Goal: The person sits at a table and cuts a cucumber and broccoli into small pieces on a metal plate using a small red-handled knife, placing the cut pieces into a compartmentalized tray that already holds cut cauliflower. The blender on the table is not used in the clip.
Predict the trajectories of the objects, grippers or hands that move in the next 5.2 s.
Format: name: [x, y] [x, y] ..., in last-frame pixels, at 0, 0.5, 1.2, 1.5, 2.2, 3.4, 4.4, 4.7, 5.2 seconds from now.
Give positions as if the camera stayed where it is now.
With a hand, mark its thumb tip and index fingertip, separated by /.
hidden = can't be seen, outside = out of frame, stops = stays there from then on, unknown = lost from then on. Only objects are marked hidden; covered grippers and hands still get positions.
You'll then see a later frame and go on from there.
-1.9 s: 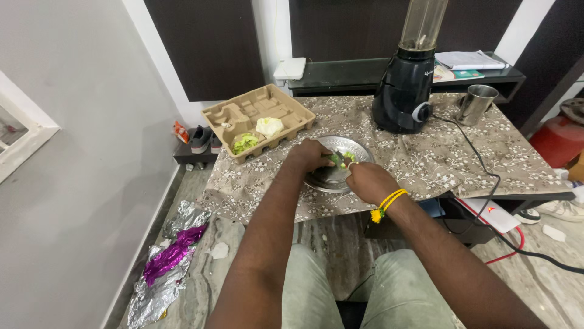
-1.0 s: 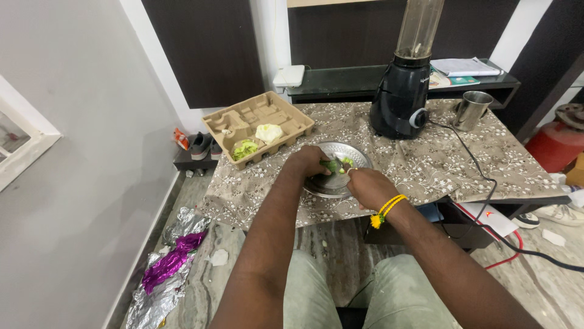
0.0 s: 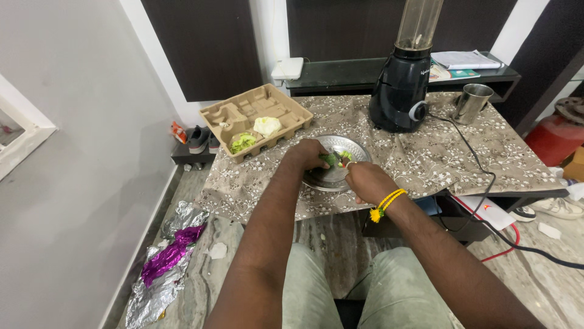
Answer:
right hand: [349, 176]/[353, 180] [351, 176]/[354, 180] [351, 176]/[352, 180] [350, 176]/[353, 181] [350, 177]/[355, 183] [347, 176]/[349, 179] [353, 180]/[349, 173] [349, 173]/[346, 167] [349, 175]/[346, 168]

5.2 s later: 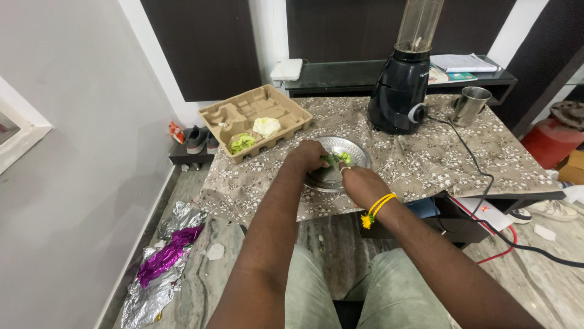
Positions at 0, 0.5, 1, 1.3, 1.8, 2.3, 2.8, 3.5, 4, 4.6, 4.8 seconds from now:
right hand: [347, 174]/[344, 168] [346, 175]/[343, 165] [348, 176]/[345, 170] [345, 174]/[346, 174] [347, 174]/[344, 168] [345, 175]/[342, 166] [347, 175]/[344, 171] [344, 171]/[344, 169] [349, 178]/[348, 177] [350, 178]/[352, 181] [354, 178]/[355, 179]

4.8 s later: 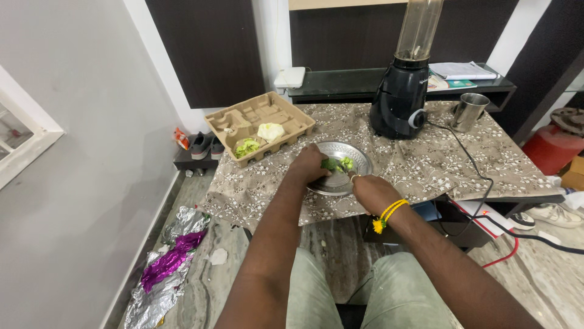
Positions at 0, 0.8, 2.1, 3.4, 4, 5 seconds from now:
right hand: [357, 186]/[357, 187] [361, 183]/[359, 180] [350, 179]/[352, 180] [347, 179]/[350, 184] [345, 178]/[345, 176] [348, 189]/[345, 184]

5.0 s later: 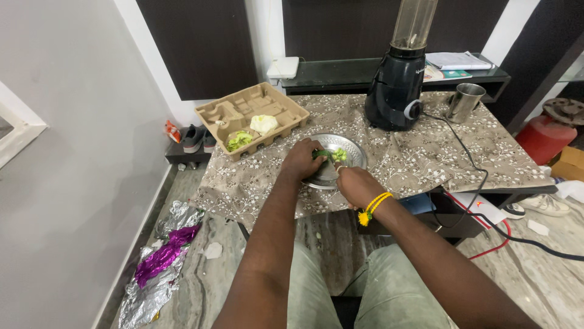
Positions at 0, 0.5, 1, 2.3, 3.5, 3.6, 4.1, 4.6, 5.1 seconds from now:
right hand: [343, 179]/[340, 174] [340, 182]/[345, 187] [343, 181]/[342, 174] [342, 176]/[343, 180] [339, 181]/[344, 183] [341, 181]/[343, 182] [346, 180]/[347, 181] [356, 175]/[351, 165] [352, 167]/[354, 168]

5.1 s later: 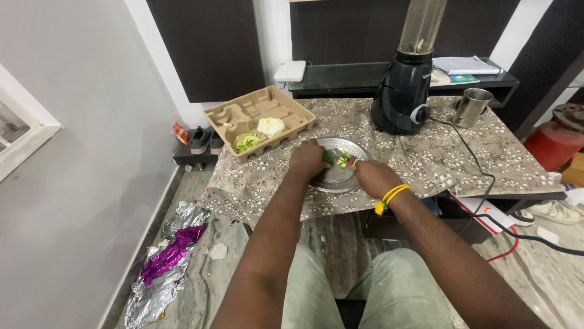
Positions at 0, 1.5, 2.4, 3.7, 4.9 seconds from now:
small red-handled knife: [349, 162] [351, 158] [345, 159] [343, 180] [347, 161]
green cucumber: [328, 157] [327, 154] [337, 171] [325, 180] [327, 167]
left hand: [328, 167]/[321, 153] [327, 162]/[324, 148] [332, 189]/[335, 165] [323, 191]/[321, 171] [325, 177]/[324, 160]
right hand: [359, 172]/[360, 172] [358, 167]/[363, 169] [352, 169]/[354, 169] [349, 191]/[351, 192] [351, 172]/[357, 173]

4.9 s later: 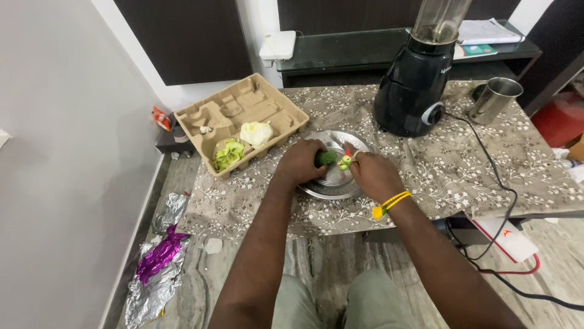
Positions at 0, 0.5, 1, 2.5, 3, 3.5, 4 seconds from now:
green cucumber: [327, 158] [325, 150] [330, 147] stops
left hand: [324, 169]/[323, 151] [325, 160]/[325, 144] [331, 156]/[329, 143] stops

